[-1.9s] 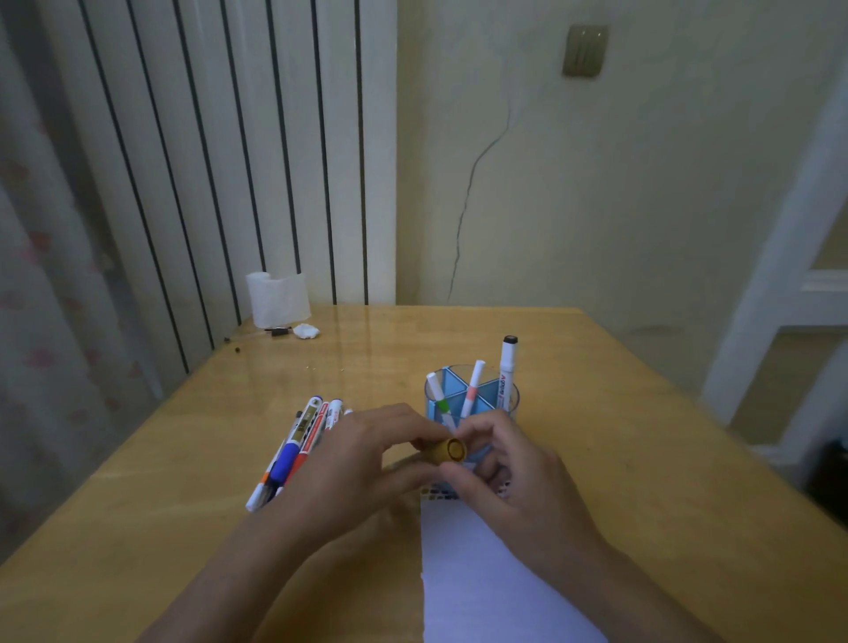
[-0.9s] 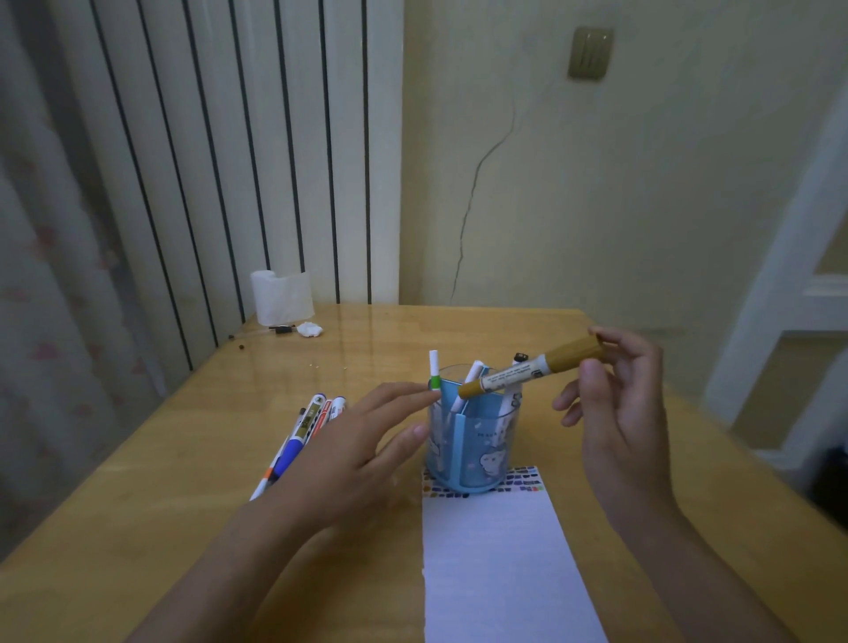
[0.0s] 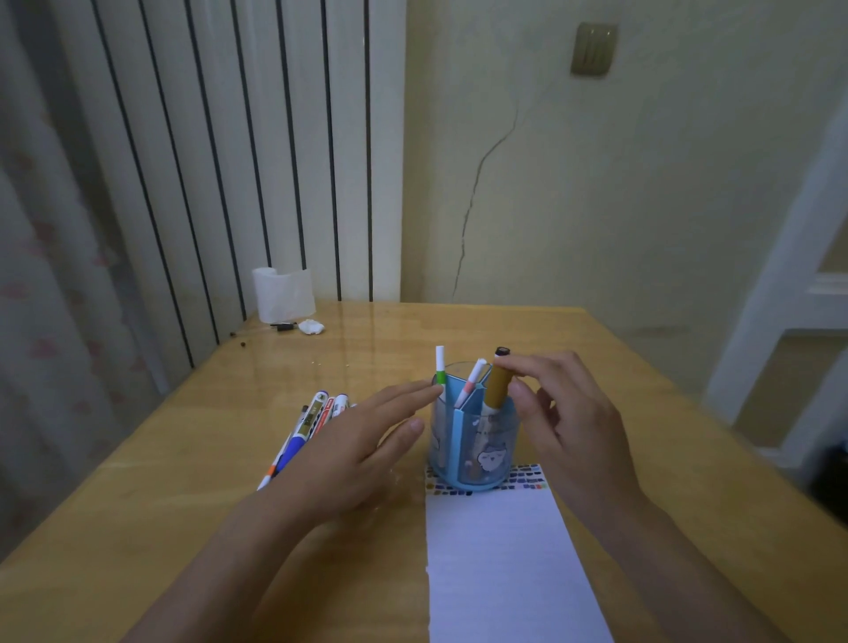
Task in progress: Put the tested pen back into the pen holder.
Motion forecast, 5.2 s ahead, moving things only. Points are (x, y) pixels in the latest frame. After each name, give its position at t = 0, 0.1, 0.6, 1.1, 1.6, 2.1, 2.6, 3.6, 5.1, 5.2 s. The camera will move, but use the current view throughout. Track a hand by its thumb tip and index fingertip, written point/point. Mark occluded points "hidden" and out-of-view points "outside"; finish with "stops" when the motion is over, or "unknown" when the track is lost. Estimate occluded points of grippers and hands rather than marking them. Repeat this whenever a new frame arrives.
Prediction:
left hand: (421, 419)/(443, 384) (411, 419)/(438, 381) (331, 438)/(379, 430) (354, 486)/(393, 443) (378, 479)/(403, 447) (375, 485)/(405, 447) (387, 467)/(412, 448) (403, 460)/(425, 465) (422, 422)/(445, 382) (412, 419)/(442, 383)
right hand: (520, 383)/(500, 358) (522, 387)/(500, 354) (479, 455)/(462, 436) (467, 476)/(446, 464) (465, 482)/(442, 473) (463, 481)/(442, 474) (462, 482)/(443, 476) (462, 482)/(443, 478) (609, 365)/(605, 344) (581, 372)/(587, 343)

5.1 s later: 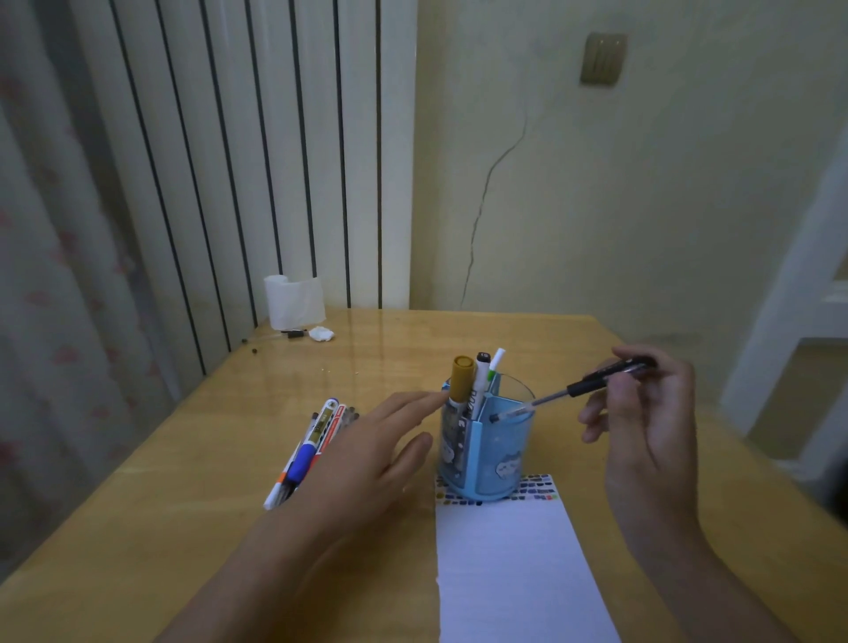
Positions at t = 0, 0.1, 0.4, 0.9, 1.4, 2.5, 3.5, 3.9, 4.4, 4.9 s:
black gel pen: (570, 390) (555, 397) (511, 410) (508, 364) stops
blue-capped marker with red label: hidden hidden hidden (379, 468) (389, 459) (461, 473) (555, 387) (534, 379) (495, 426) (491, 422)
left hand: (431, 431)/(455, 391) (421, 428)/(451, 392) (399, 424)/(447, 393) (365, 457)/(405, 440) (399, 480)/(422, 447) (471, 468)/(480, 451) (430, 440)/(465, 403) (425, 436)/(472, 407) (424, 437)/(472, 407) (350, 442)/(389, 436)
right hand: (620, 376)/(616, 355) (592, 382)/(598, 353) (524, 394)/(537, 368) (531, 418)/(522, 368) (515, 456)/(507, 450) (445, 511)/(451, 480) (559, 402)/(611, 351) (541, 384)/(577, 325) (517, 417)/(503, 361) (492, 467)/(489, 453)

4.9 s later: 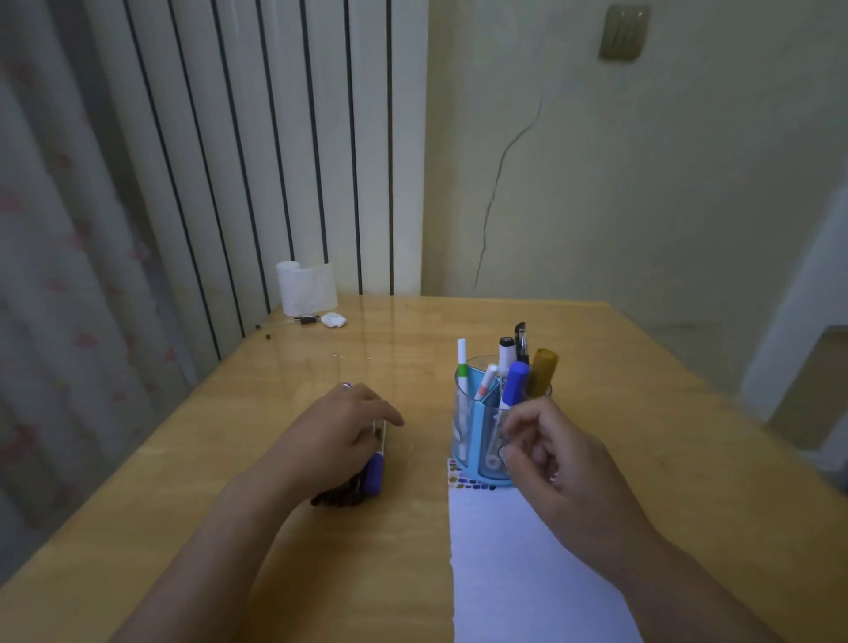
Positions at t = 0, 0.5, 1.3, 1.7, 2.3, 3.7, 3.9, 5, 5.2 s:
blue pen holder: (490, 427) (490, 427) (490, 427) (507, 430) (502, 430) (504, 429) (504, 429) (512, 428) (511, 426)
blue-capped marker with dark label: (376, 459) (401, 456) (500, 446) (614, 379) (561, 409) (572, 355) (577, 350) (576, 347) (595, 350)
left hand: (364, 426)/(403, 420) (390, 441)/(418, 439) (470, 432)/(470, 423) (461, 426)/(479, 379) (466, 425)/(476, 380) (463, 428)/(480, 374) (479, 409)/(486, 367) (508, 397)/(491, 353) (527, 423)/(487, 342)
right hand: (508, 451)/(505, 437) (489, 475)/(478, 477) (511, 435)/(515, 429) (579, 371)/(572, 369) (510, 395)/(522, 404) (571, 332)/(559, 344) (575, 322)/(565, 337) (584, 326)/(572, 317) (604, 321)/(590, 313)

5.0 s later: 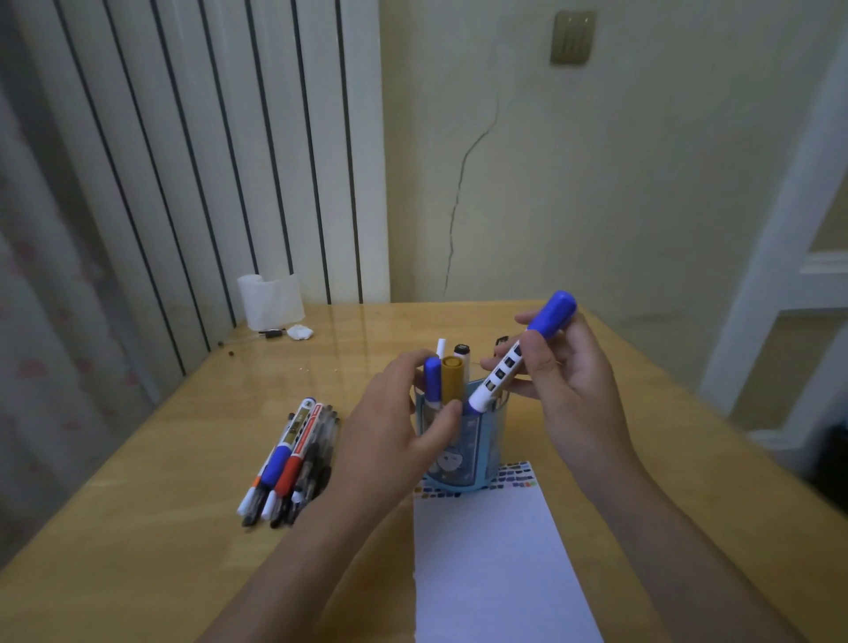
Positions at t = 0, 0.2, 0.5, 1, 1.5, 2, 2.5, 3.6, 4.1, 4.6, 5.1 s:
blue-capped marker with dark label: (521, 351) (540, 354) (556, 354) (541, 354) (484, 366) (492, 356) stops
black gel pen: hidden hidden hidden hidden hidden hidden hidden hidden (344, 468) (360, 463) (377, 446)
left hand: (461, 404)/(443, 361) (478, 430)/(438, 350) (435, 415)/(406, 338) (426, 412)/(423, 371) (427, 415)/(422, 373) (374, 411)/(397, 366) (311, 448)/(345, 433) (329, 497)/(363, 431) (328, 459)/(366, 423) (345, 458)/(379, 437) (378, 451)/(387, 440)
right hand: (528, 330)/(518, 321) (547, 324)/(535, 316) (566, 321)/(548, 314) (545, 325)/(541, 308) (487, 356)/(518, 308) (460, 388)/(459, 365) (479, 391)/(461, 362) (479, 401)/(455, 392) (478, 399)/(453, 394) (474, 404)/(449, 401) (459, 417)/(441, 412)

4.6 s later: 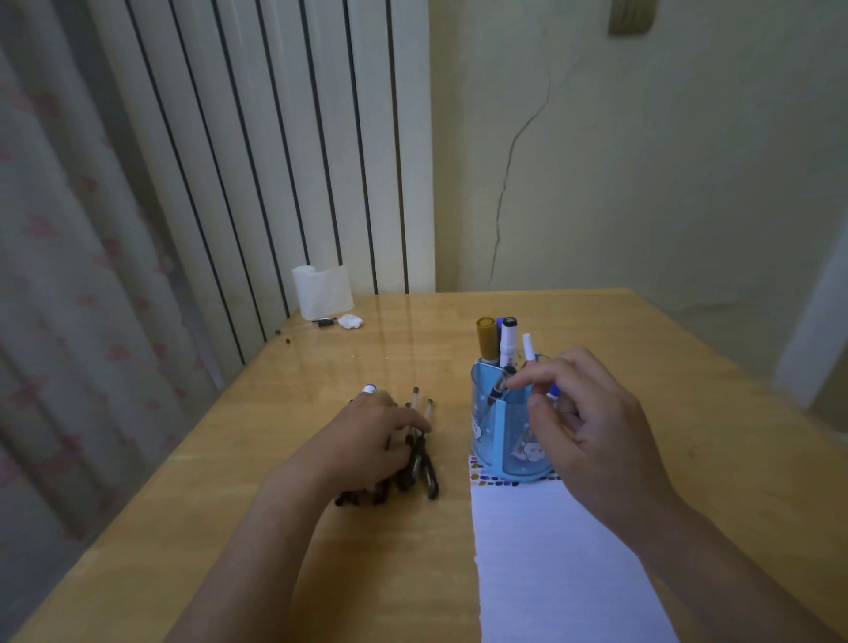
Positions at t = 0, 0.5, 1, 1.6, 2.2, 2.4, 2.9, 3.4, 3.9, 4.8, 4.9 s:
black gel pen: (417, 448) (436, 432) (514, 389) (579, 355) (532, 398) stops
black gel pen: (427, 467) (427, 467) (427, 467) (427, 467) (427, 467) (427, 467) (429, 455) (471, 408) (546, 373) (549, 398) (546, 380)
left hand: (403, 443)/(434, 424) (436, 437)/(445, 427) (466, 377)/(482, 370) (455, 398)/(484, 361) (445, 398)/(486, 383) (425, 406)/(458, 392) (414, 444)/(442, 450) (461, 419)/(468, 406) (460, 396)/(474, 384) (437, 395)/(471, 373) (432, 392)/(472, 373)
right hand: (538, 393)/(513, 389) (525, 405)/(505, 399) (529, 380)/(526, 379) (602, 332)/(601, 304) (552, 369)/(556, 355) (560, 365)/(557, 349) (551, 379)/(540, 379) (512, 410)/(510, 385) (582, 352)/(574, 334) (564, 363)/(557, 356) (563, 364)/(555, 364)

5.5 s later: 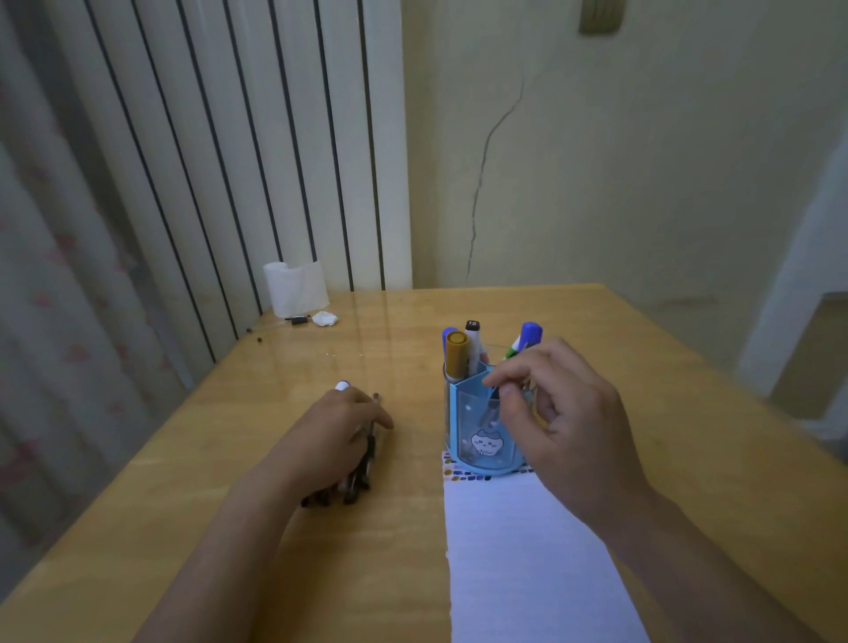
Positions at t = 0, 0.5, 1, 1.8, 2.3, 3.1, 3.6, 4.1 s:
black gel pen: (368, 451) (393, 452) (443, 419) (450, 409) (468, 394) (532, 354) (501, 380) (500, 382)
thin white pen with orange band: (307, 424) (307, 424) (307, 424) hidden hidden (271, 486) (271, 479) (271, 479)
left hand: (348, 430)/(391, 427) (381, 437)/(402, 438) (438, 426)/(443, 415) (266, 405)/(261, 387) (295, 400)/(290, 385) (338, 395)/(337, 389) (323, 400)/(327, 382) (318, 397)/(322, 379)
right hand: (511, 388)/(497, 387) (507, 391)/(493, 392) (450, 425)/(444, 406) (457, 413)/(459, 414) (479, 401)/(479, 401) (549, 328)/(555, 329) (522, 353)/(517, 329) (540, 359)/(515, 328)

